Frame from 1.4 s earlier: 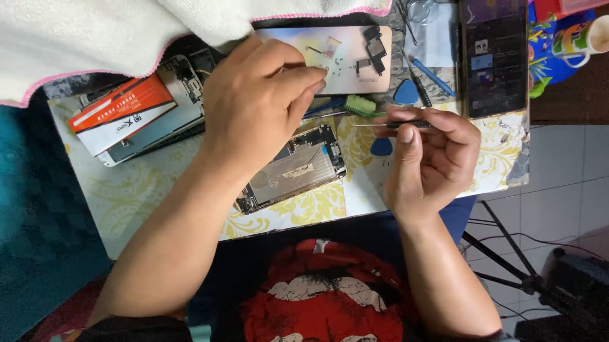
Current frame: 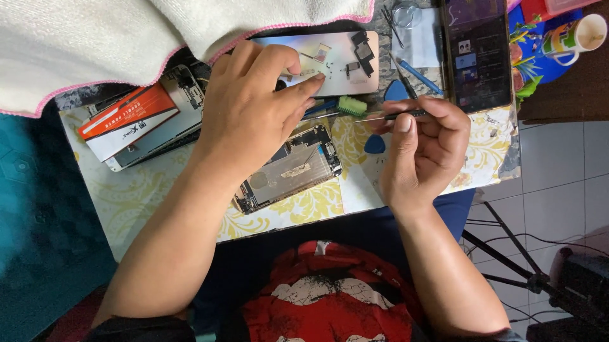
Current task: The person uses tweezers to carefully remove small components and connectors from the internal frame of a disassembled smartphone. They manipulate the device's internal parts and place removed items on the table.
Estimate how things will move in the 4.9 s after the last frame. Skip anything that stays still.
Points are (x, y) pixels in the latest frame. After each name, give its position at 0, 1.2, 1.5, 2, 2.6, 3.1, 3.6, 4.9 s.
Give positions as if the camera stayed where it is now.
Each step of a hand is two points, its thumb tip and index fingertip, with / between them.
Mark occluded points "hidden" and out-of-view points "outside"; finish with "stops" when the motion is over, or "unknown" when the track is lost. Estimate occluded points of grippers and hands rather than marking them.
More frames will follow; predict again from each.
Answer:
black precision screwdriver: (394, 116) (391, 121) (390, 120) (385, 122) (385, 120) (385, 138) (357, 147) (350, 152)
left hand: (310, 90)/(317, 78) (334, 126)/(333, 118) (332, 127)/(331, 120) (332, 126)/(329, 119) (336, 130)/(330, 106) (305, 128)/(295, 122) (303, 194)/(297, 161) (294, 189)/(292, 167)
right hand: (410, 120)/(423, 107) (386, 123)/(437, 98) (385, 121)/(435, 98) (378, 126)/(425, 106) (383, 124)/(427, 104) (378, 144)/(406, 122) (351, 154)/(366, 136) (345, 156)/(355, 144)

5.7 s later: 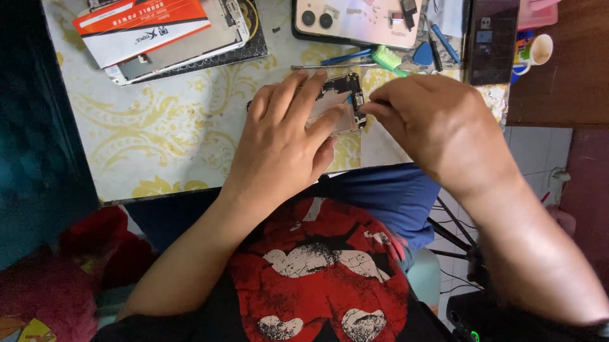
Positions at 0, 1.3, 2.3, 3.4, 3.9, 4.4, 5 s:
black precision screwdriver: (375, 104) hidden hidden (401, 98) (397, 82) (391, 84) hidden
right hand: (364, 108)/(381, 106) (376, 98)/(400, 107) (400, 99)/(394, 102) (386, 100)/(386, 93) (384, 90)/(413, 63) (376, 95)/(403, 69) (373, 103)/(376, 96)

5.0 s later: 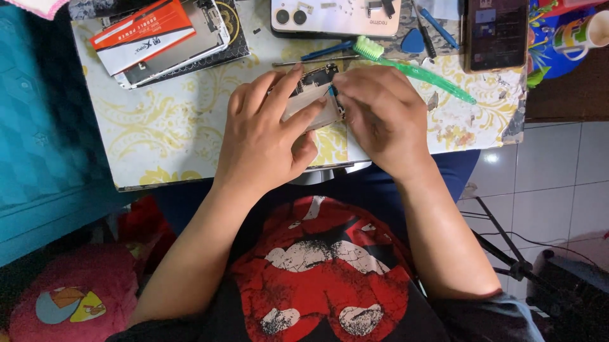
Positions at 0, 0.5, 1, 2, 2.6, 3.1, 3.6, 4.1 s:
black precision screwdriver: hidden hidden (353, 79) (354, 78) (361, 74) (368, 67) (332, 86) (340, 77)
opened smartphone frame: (295, 103) (297, 103) (297, 102) (294, 107) (293, 108) (292, 108) (258, 133) (249, 140)
left hand: (305, 131)/(322, 100) (305, 130)/(323, 99) (304, 131)/(322, 102) (306, 133)/(319, 103) (304, 133)/(317, 102) (304, 134)/(317, 102) (274, 154)/(269, 126) (264, 173)/(244, 150)
right hand: (343, 95)/(340, 87) (335, 93)/(356, 89) (353, 84)/(351, 64) (352, 82)/(353, 63) (358, 81)/(363, 62) (359, 74)/(379, 48) (334, 69)/(335, 71) (343, 52)/(345, 64)

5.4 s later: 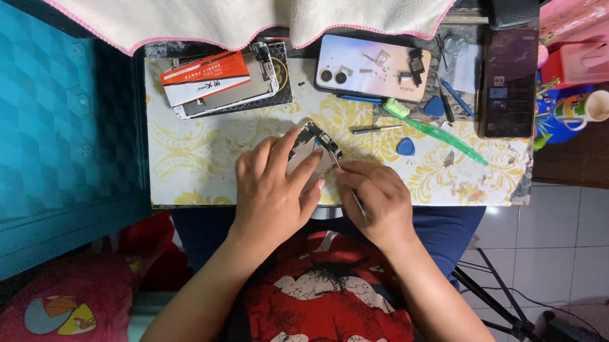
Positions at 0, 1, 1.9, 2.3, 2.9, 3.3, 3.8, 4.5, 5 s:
thin metal pry tool: (349, 186) (355, 183) (355, 182) (354, 181) (355, 182) (357, 182) (356, 181) (367, 181) (390, 179)
right hand: (339, 177)/(338, 179) (341, 168)/(345, 176) (337, 166)/(345, 178) (339, 167)/(348, 182) (340, 168)/(350, 186) (339, 169)/(350, 184) (338, 168)/(346, 180) (353, 169)/(358, 172) (380, 168)/(378, 167)

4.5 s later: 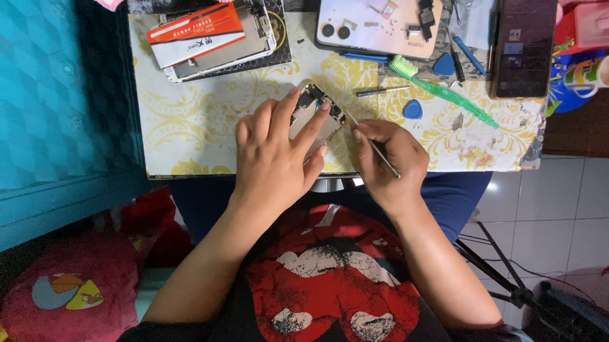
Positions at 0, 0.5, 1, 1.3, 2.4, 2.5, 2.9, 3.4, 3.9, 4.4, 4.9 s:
black precision screwdriver: (381, 91) (381, 91) (381, 91) (381, 91) (458, 99) (448, 91) (444, 85) (443, 87) (444, 84) (444, 84) (453, 83)
opened smartphone frame: (303, 127) (304, 133) (332, 114) stops
thin metal pry tool: (372, 144) (396, 141) (402, 139) (405, 147) (407, 101) stops
left hand: (319, 145)/(327, 107) (331, 140)/(329, 107) (371, 29)/(376, 29) (377, 26)/(384, 21) (356, 122)/(359, 79) (372, 82)/(381, 41) (388, 60)/(388, 17) (381, 57)/(388, 14) (390, 55)/(385, 36) (391, 12)/(387, 20) (380, 3)/(376, 1)
right hand: (358, 131)/(363, 135) (387, 129)/(385, 127) (403, 135)/(400, 131) (428, 136)/(419, 122) (457, 107)/(513, 85) (444, 98)/(488, 70) (437, 99)/(474, 71) (436, 97)/(472, 72) (437, 94)/(473, 68) (437, 94)/(473, 69) (449, 93)/(487, 70)

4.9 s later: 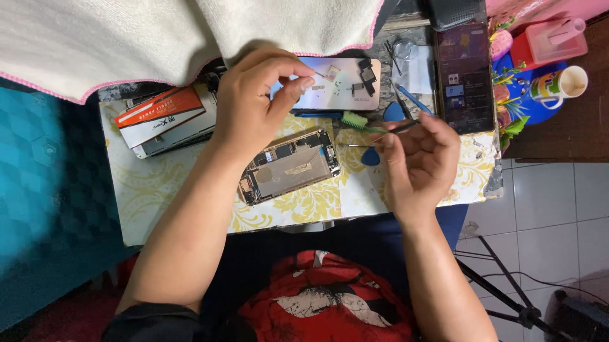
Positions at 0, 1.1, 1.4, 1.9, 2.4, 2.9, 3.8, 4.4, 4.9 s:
black precision screwdriver: (398, 130) (379, 128) (377, 129) (378, 129) (381, 125) (376, 127) (356, 143) (346, 149) (346, 151)
left hand: (311, 76)/(307, 75) (330, 144)/(319, 126) (328, 139)/(322, 128) (334, 137)/(328, 124) (338, 134)/(335, 118) (331, 142)/(327, 108) (264, 87)/(287, 80) (268, 87)/(281, 77) (268, 89)/(285, 79)
right hand: (393, 141)/(421, 121) (375, 135)/(425, 121) (371, 135)/(422, 119) (372, 133)/(422, 124) (376, 131)/(424, 123) (373, 132)/(422, 121) (353, 153)/(377, 142) (348, 156)/(364, 147) (347, 158)/(364, 151)

